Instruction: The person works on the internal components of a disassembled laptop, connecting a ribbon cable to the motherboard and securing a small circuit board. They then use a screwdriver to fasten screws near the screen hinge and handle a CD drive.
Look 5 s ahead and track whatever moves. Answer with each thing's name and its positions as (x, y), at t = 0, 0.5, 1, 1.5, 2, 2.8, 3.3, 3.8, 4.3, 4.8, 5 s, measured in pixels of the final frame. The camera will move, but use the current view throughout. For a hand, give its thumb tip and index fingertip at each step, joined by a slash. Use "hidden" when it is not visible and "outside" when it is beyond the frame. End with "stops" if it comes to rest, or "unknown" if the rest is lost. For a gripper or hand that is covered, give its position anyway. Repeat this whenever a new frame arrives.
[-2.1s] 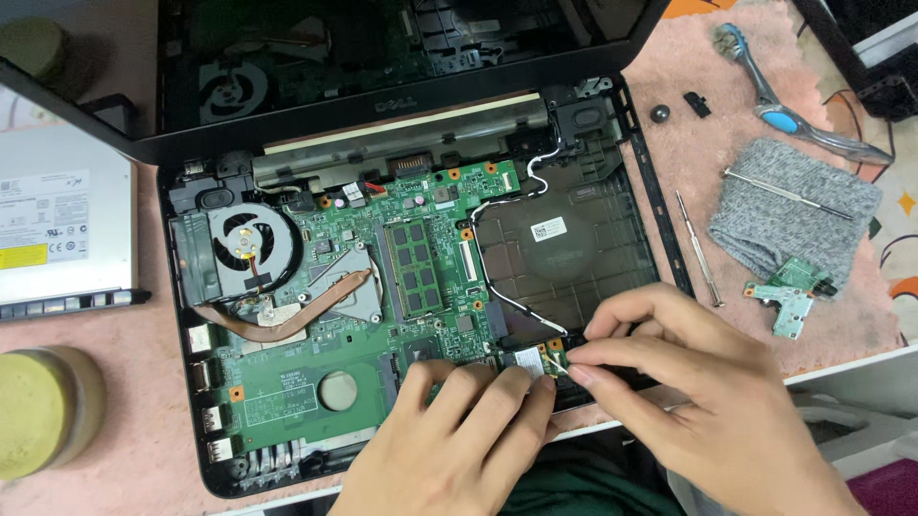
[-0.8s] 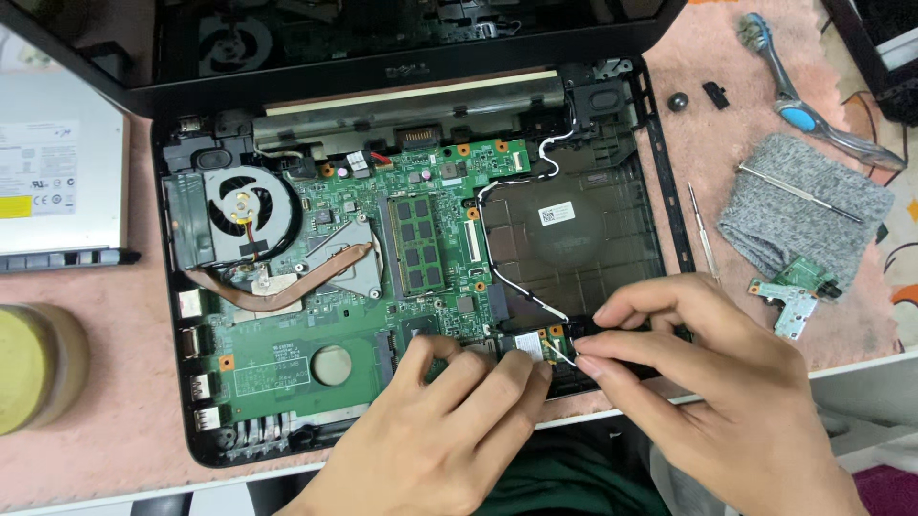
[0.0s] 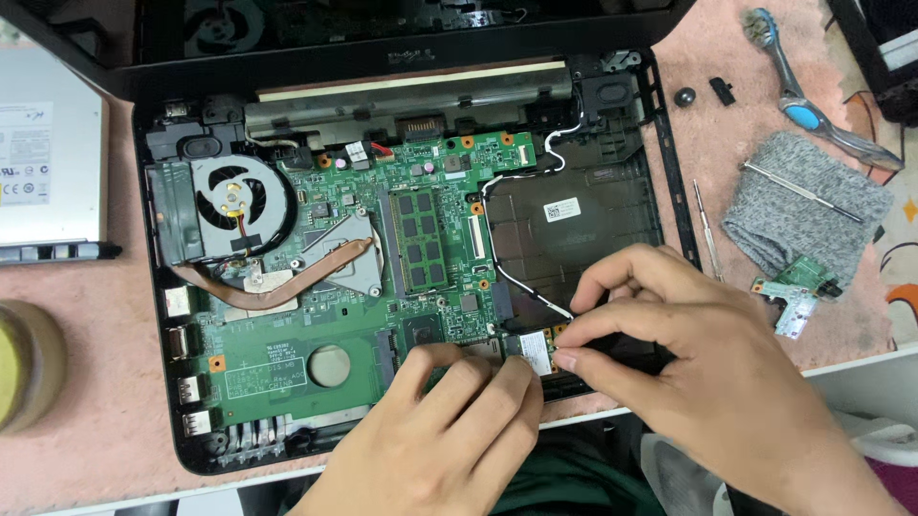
left hand: (529, 411)/(530, 385) (518, 412)/(517, 399) (520, 409)/(525, 388) (523, 415)/(543, 373) (533, 407)/(551, 368) (530, 405)/(553, 364) (530, 395)/(555, 361) (534, 389)/(556, 364) (534, 421)/(553, 370) (544, 406)/(578, 364) (542, 402)/(573, 363)
right hand: (568, 353)/(561, 360) (564, 352)/(567, 360) (565, 354)/(568, 358) (584, 358)/(567, 356) (585, 362)/(566, 353) (598, 365)/(577, 364) (618, 344)/(606, 347) (618, 353)/(605, 359) (623, 365)/(610, 366) (686, 344)/(675, 331) (684, 344)/(670, 336)

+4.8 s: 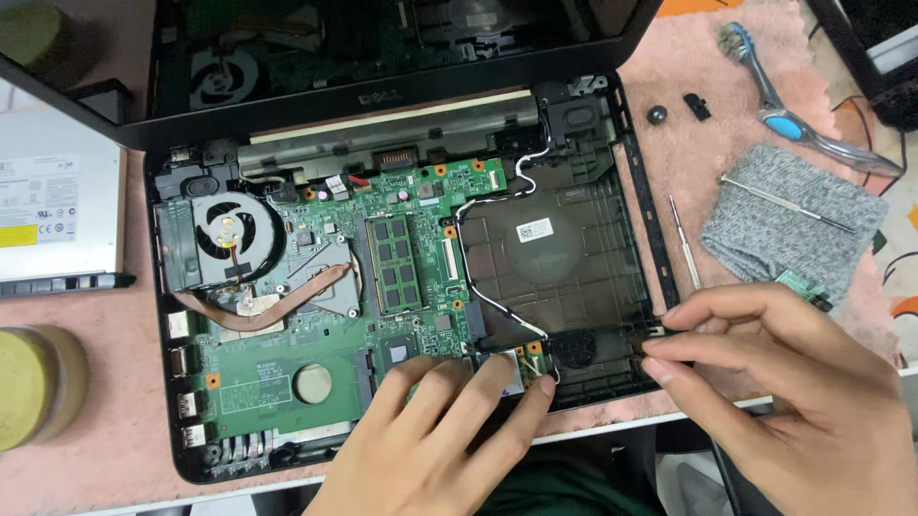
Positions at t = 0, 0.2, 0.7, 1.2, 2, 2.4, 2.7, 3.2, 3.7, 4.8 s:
left hand: (508, 420)/(545, 379) (505, 416)/(541, 378) (512, 412)/(543, 376) (504, 403)/(529, 376) (516, 404)/(527, 376) (529, 392)/(521, 376) (521, 386)/(516, 380) (536, 403)/(520, 385) (517, 406)/(532, 357) (528, 432)/(535, 401)
right hand: (659, 359)/(647, 346) (657, 359)/(644, 351) (601, 392)/(586, 372) (615, 376)/(594, 358) (582, 359)/(557, 323) (560, 394)/(534, 324) (566, 398)/(543, 316) (540, 381)/(535, 322) (575, 364)/(555, 311) (836, 321)/(831, 269)

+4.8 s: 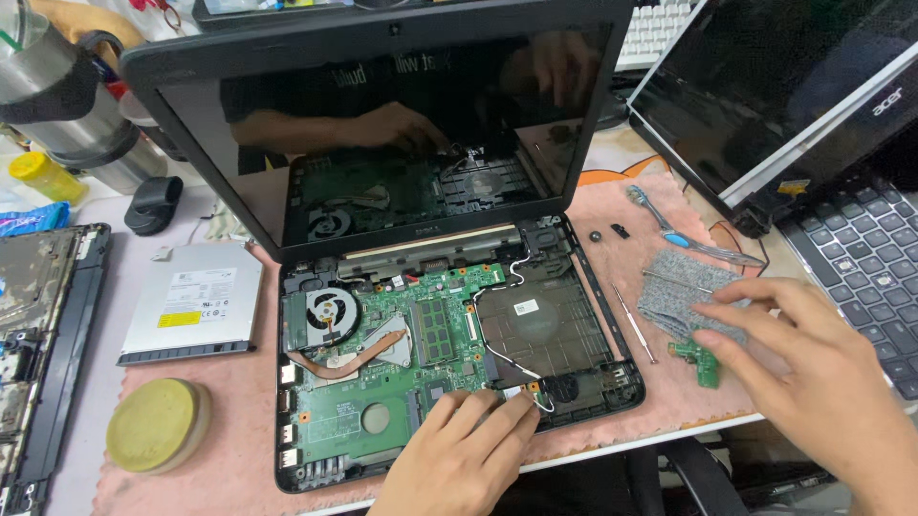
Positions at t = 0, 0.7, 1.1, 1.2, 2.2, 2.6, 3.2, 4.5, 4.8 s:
L-shaped green USB circuit board: (703, 363) (696, 358) (698, 358) (700, 362) (689, 382) (689, 374) (641, 361) (560, 249) (558, 247)
left hand: (529, 436)/(531, 412) (526, 435)/(531, 414) (529, 433)/(527, 409) (530, 439)/(535, 403) (526, 432)/(526, 405) (526, 432)/(528, 401) (522, 415)/(525, 401) (514, 310)/(503, 303) (538, 303)/(531, 254)
right hand: (710, 346)/(697, 314) (695, 360)/(684, 331) (706, 364)/(695, 335) (732, 357)/(722, 332) (699, 381)/(695, 378) (698, 374)/(691, 339) (657, 370)/(648, 344) (573, 236)/(560, 225) (568, 238)/(560, 227)

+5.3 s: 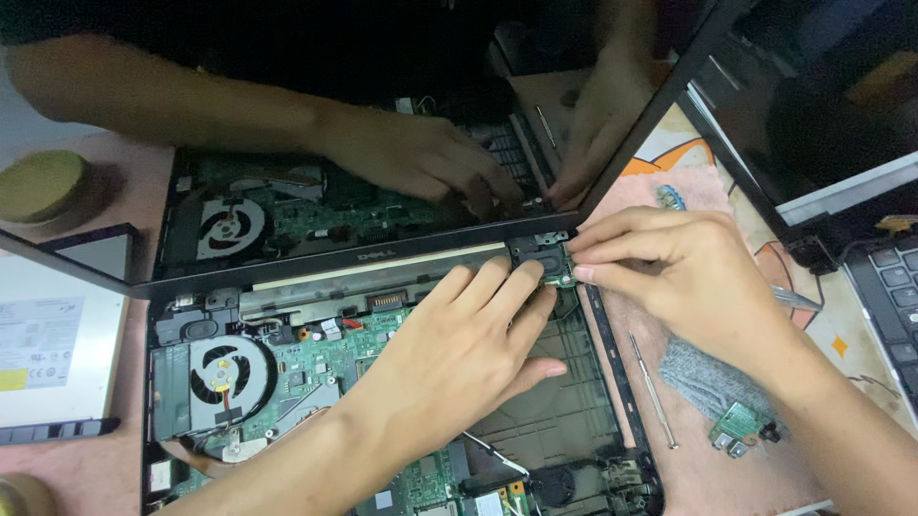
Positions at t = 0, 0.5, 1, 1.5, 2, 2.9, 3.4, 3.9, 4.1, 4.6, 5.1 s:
small green audio jack circuit board: (739, 424) (739, 424) (747, 428) outside outside outside outside (643, 500) (656, 507) outside (657, 514)
left hand: (564, 370)/(542, 287) (548, 374)/(534, 292) (421, 474)/(429, 403) outside outside/(615, 514) outside/(612, 497) (648, 498)/(646, 471) (646, 497)/(634, 461) outside/(653, 495) outside outside
right hand: (578, 275)/(571, 269) (684, 298)/(669, 281) (749, 449)/(734, 397) outside outside outside outside outside outside outside outside/(719, 515)

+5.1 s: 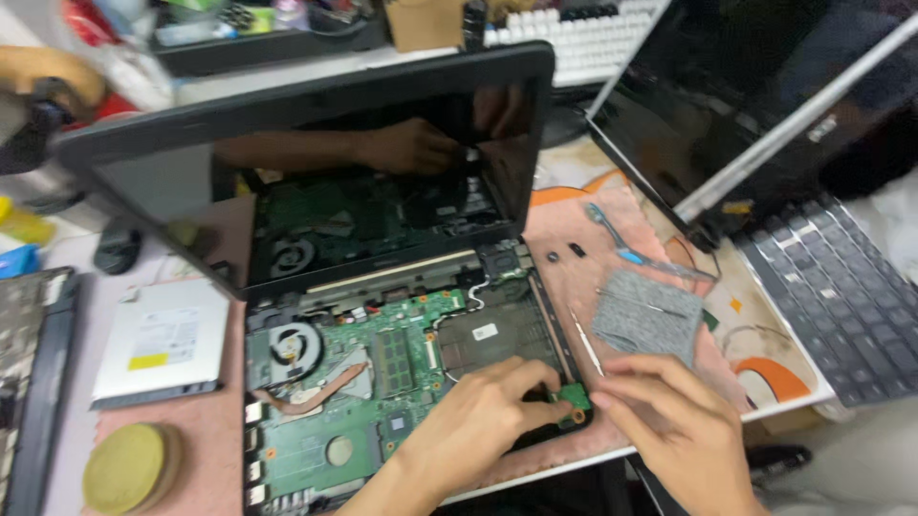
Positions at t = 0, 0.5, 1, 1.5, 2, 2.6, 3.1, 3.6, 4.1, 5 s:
silver precision screwdriver with dark shaft: (643, 302) (643, 302) (643, 302) (630, 294) (665, 239) (579, 203) (591, 188) (456, 136) (331, 153) (316, 163)
black Dell laptop screen lid: (344, 169) (344, 169) (344, 169) (344, 169) (369, 186) (366, 204) (382, 269) (413, 284) (363, 267) (337, 265)
left hand: (557, 433)/(569, 410) (574, 467)/(565, 408) (567, 422)/(563, 401) (249, 327)/(237, 318) (208, 282)/(211, 254) (247, 305)/(256, 298) (231, 305)/(260, 285) (248, 320)/(261, 289) (235, 298)/(247, 283) (197, 329)/(208, 285)
right hand: (603, 394)/(602, 387) (641, 338)/(632, 332) (591, 381)/(603, 385) (624, 300)/(617, 279) (667, 257)/(661, 242) (574, 214)/(567, 191) (585, 202)/(579, 187) (437, 148)/(434, 148) (324, 155)/(322, 159) (308, 172)/(319, 171)

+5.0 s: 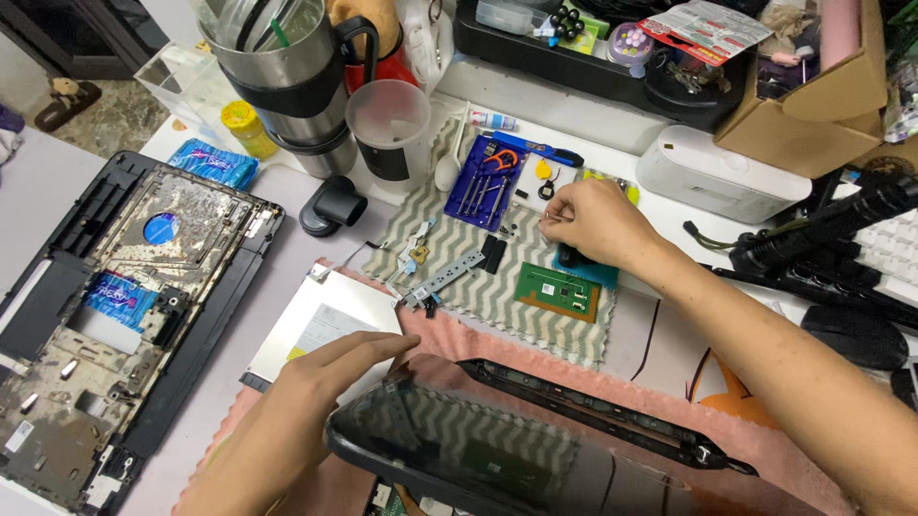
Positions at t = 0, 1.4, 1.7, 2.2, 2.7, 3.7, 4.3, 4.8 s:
silver precision screwdriver with dark shaft: (554, 218) outside outside outside outside outside outside outside
black Dell laptop screen lid: (581, 451) (603, 393) (626, 335) (649, 360) stops
left hand: (383, 394)/(414, 349) (403, 357)/(406, 365) (417, 331)/(391, 370) (402, 353)/(389, 339) outside outside outside outside
right hand: (542, 225)/(552, 230) outside outside outside outside/(724, 515) outside outside outside

